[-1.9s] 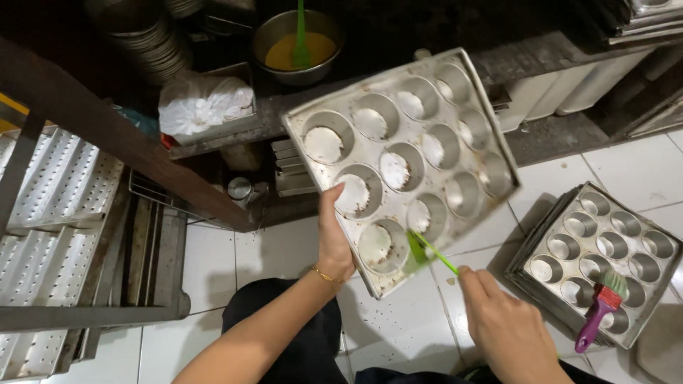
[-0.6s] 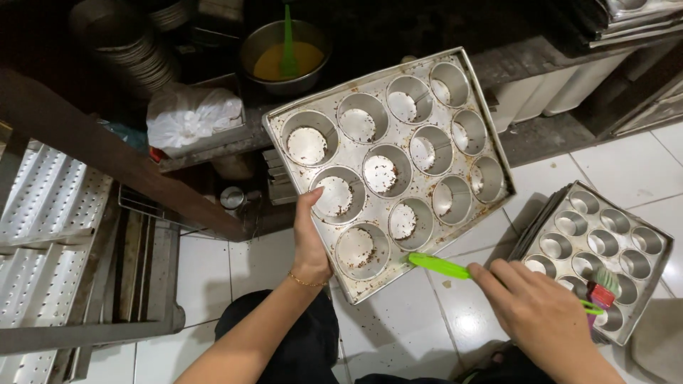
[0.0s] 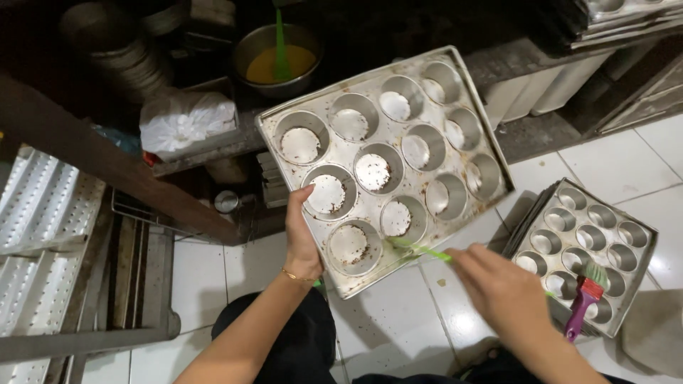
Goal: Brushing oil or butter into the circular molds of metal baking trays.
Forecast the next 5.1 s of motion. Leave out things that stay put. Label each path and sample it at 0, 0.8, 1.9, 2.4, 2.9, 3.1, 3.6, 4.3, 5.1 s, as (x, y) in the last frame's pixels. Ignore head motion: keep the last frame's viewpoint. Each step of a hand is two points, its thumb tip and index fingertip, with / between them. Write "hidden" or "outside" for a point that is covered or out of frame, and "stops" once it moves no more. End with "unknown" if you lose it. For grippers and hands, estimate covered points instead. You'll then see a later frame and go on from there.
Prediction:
metal twelve-cup muffin tray: (392, 165) (412, 200) (407, 223) (435, 236) (405, 199) (409, 206) (404, 199) (417, 216) (418, 215)
green silicone spatula: (454, 259) (485, 230) (553, 198) (560, 214) (510, 256) (520, 239) (490, 251) (498, 233) (520, 231)
left hand: (303, 189)/(331, 182) (318, 195)/(346, 195) (325, 188)/(350, 195) (315, 174)/(351, 180) (333, 182)/(361, 184) (337, 191)/(367, 192) (329, 199)/(360, 193) (341, 209)/(371, 206) (346, 207)/(373, 204)
right hand: (462, 273)/(456, 253) (492, 238)/(482, 226) (522, 220)/(537, 192) (523, 222)/(522, 215) (502, 248)/(516, 231) (504, 244)/(517, 233) (487, 257)/(495, 257) (488, 240)/(497, 234) (505, 239)/(512, 231)

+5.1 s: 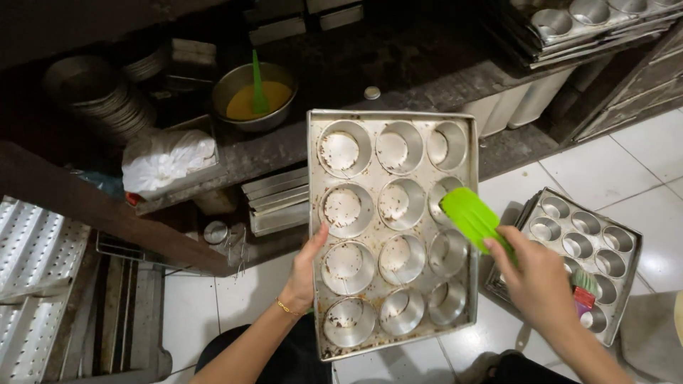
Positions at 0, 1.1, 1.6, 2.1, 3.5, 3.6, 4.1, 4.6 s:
metal twelve-cup muffin tray: (396, 230) (387, 205) (386, 218) (380, 219) (347, 195) (340, 186) (344, 191) (354, 201)
green silicone spatula: (493, 239) (449, 257) (438, 253) (448, 253) (407, 278) (404, 271) (406, 271) (463, 248)
left hand: (324, 227)/(353, 222) (356, 251)/(334, 213) (326, 231)/(346, 215) (313, 223)/(347, 216) (310, 222)/(302, 197) (307, 222)/(297, 198) (297, 219)/(290, 200) (275, 209)/(308, 198)
right hand: (480, 247)/(486, 239) (447, 259)/(446, 259) (453, 267)/(442, 236) (463, 272)/(440, 238) (425, 294)/(418, 274) (420, 293)/(416, 273) (426, 289)/(417, 266) (460, 264)/(459, 250)

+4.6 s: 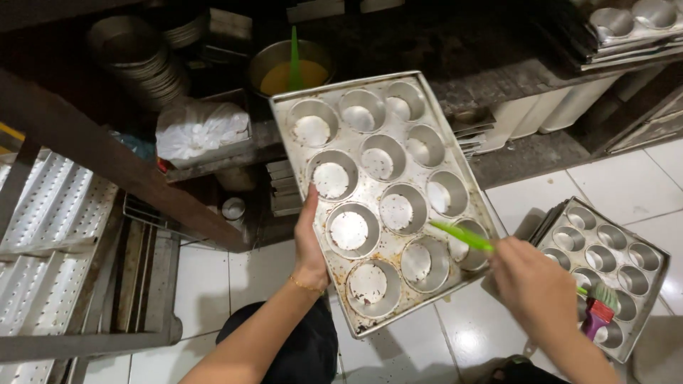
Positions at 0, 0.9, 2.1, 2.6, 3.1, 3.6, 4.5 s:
metal twelve-cup muffin tray: (386, 190) (402, 195) (415, 174) (416, 174) (422, 185) (436, 231) (436, 249)
green silicone spatula: (493, 249) (445, 273) (414, 302) (410, 287) (441, 283) (449, 264) (439, 265)
left hand: (308, 189)/(339, 182) (329, 190)/(356, 185) (342, 185)/(376, 177) (335, 181)/(362, 170) (339, 179)/(368, 172) (381, 192)/(411, 198) (407, 203)/(428, 216)
right hand: (488, 264)/(489, 250) (444, 280)/(451, 274) (417, 311)/(415, 290) (427, 309)/(410, 279) (437, 294)/(425, 277) (439, 274)/(444, 260) (433, 279)/(421, 264)

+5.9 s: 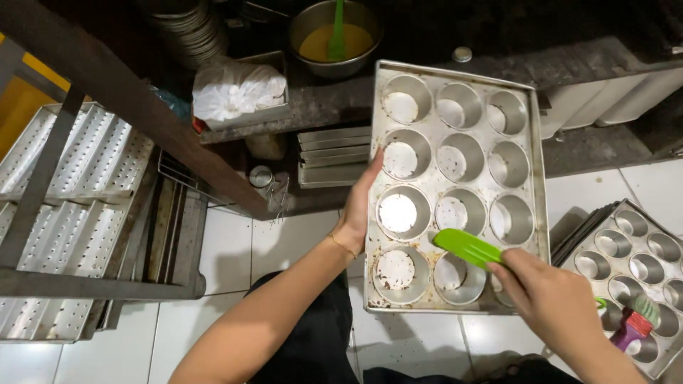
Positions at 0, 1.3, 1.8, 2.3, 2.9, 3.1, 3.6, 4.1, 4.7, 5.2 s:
metal twelve-cup muffin tray: (457, 187) (441, 180) (439, 168) (445, 177) (410, 154) (404, 147) (411, 144) (480, 209) (488, 226) (485, 221)
green silicone spatula: (504, 262) (480, 285) (512, 258) (482, 259) (482, 262) (466, 251) (481, 249) (516, 226) (501, 226) (514, 232)
left hand: (381, 155)/(413, 159) (371, 161)/(399, 154) (357, 158)/(385, 157) (367, 163)/(391, 159) (351, 168)/(361, 157) (357, 173)/(347, 154) (356, 176)/(349, 159) (398, 189)/(430, 185) (420, 199)/(438, 182) (419, 199)/(432, 178)
right hand: (493, 266)/(511, 268) (485, 293)/(470, 266) (507, 272)/(514, 262) (475, 266)/(491, 268) (483, 261)/(492, 265) (461, 259)/(471, 266) (464, 261)/(469, 261) (504, 233)/(519, 230) (491, 235)/(503, 228) (500, 241)/(513, 239)

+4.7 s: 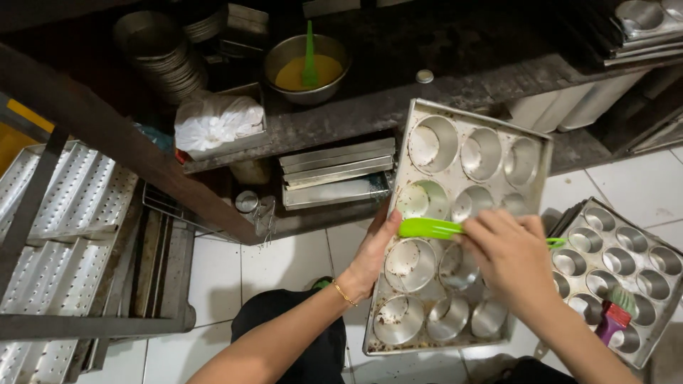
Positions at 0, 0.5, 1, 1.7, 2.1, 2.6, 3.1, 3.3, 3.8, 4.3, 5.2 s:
metal twelve-cup muffin tray: (459, 233) (456, 228) (457, 242) (470, 276) (471, 251) (467, 226) (450, 215) (448, 208) (446, 206) (444, 209) (441, 220)
green silicone spatula: (472, 231) (483, 237) (472, 236) (481, 231) (526, 201) (458, 245) (471, 249) (445, 253) (412, 269) (406, 268) (507, 221)
left hand: (394, 212)/(411, 194) (393, 212)/(406, 192) (394, 208)/(420, 203) (428, 227)/(446, 236) (399, 209)/(433, 221) (387, 200)/(428, 217) (375, 201)/(406, 198) (372, 204)/(406, 200) (359, 207)/(403, 201) (357, 208)/(407, 203) (360, 202)/(391, 204)
right hand: (463, 241)/(474, 234) (472, 246)/(484, 243) (460, 244)/(468, 237) (468, 249)/(457, 239) (500, 216)/(509, 207) (446, 257)/(449, 230) (470, 272)/(461, 240) (463, 288)/(444, 245) (438, 295)/(418, 246) (425, 290)/(412, 245) (505, 229)/(509, 219)

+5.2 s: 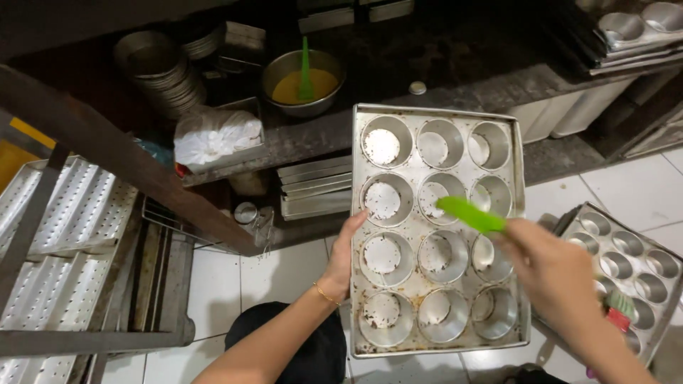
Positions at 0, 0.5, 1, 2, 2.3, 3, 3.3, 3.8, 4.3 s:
metal twelve-cup muffin tray: (439, 227) (444, 224) (446, 239) (430, 228) (419, 215) (407, 203) (403, 202) (408, 218) (420, 234)
green silicone spatula: (504, 227) (513, 235) (503, 238) (522, 238) (519, 251) (516, 258) (563, 235) (567, 222) (551, 228)
left hand: (358, 211)/(389, 213) (364, 217)/(390, 220) (369, 220)/(397, 224) (354, 210)/(385, 215) (344, 203)/(375, 207) (339, 200)/(367, 201) (339, 206)/(366, 206) (337, 213)/(368, 215) (344, 215)/(376, 222)
right hand: (502, 236)/(506, 226) (503, 243)/(510, 235) (496, 240)/(507, 234) (510, 245)/(524, 239) (501, 259)/(511, 247) (499, 258)/(519, 262) (530, 243)/(545, 240) (547, 226)/(560, 222) (525, 242)/(533, 234)

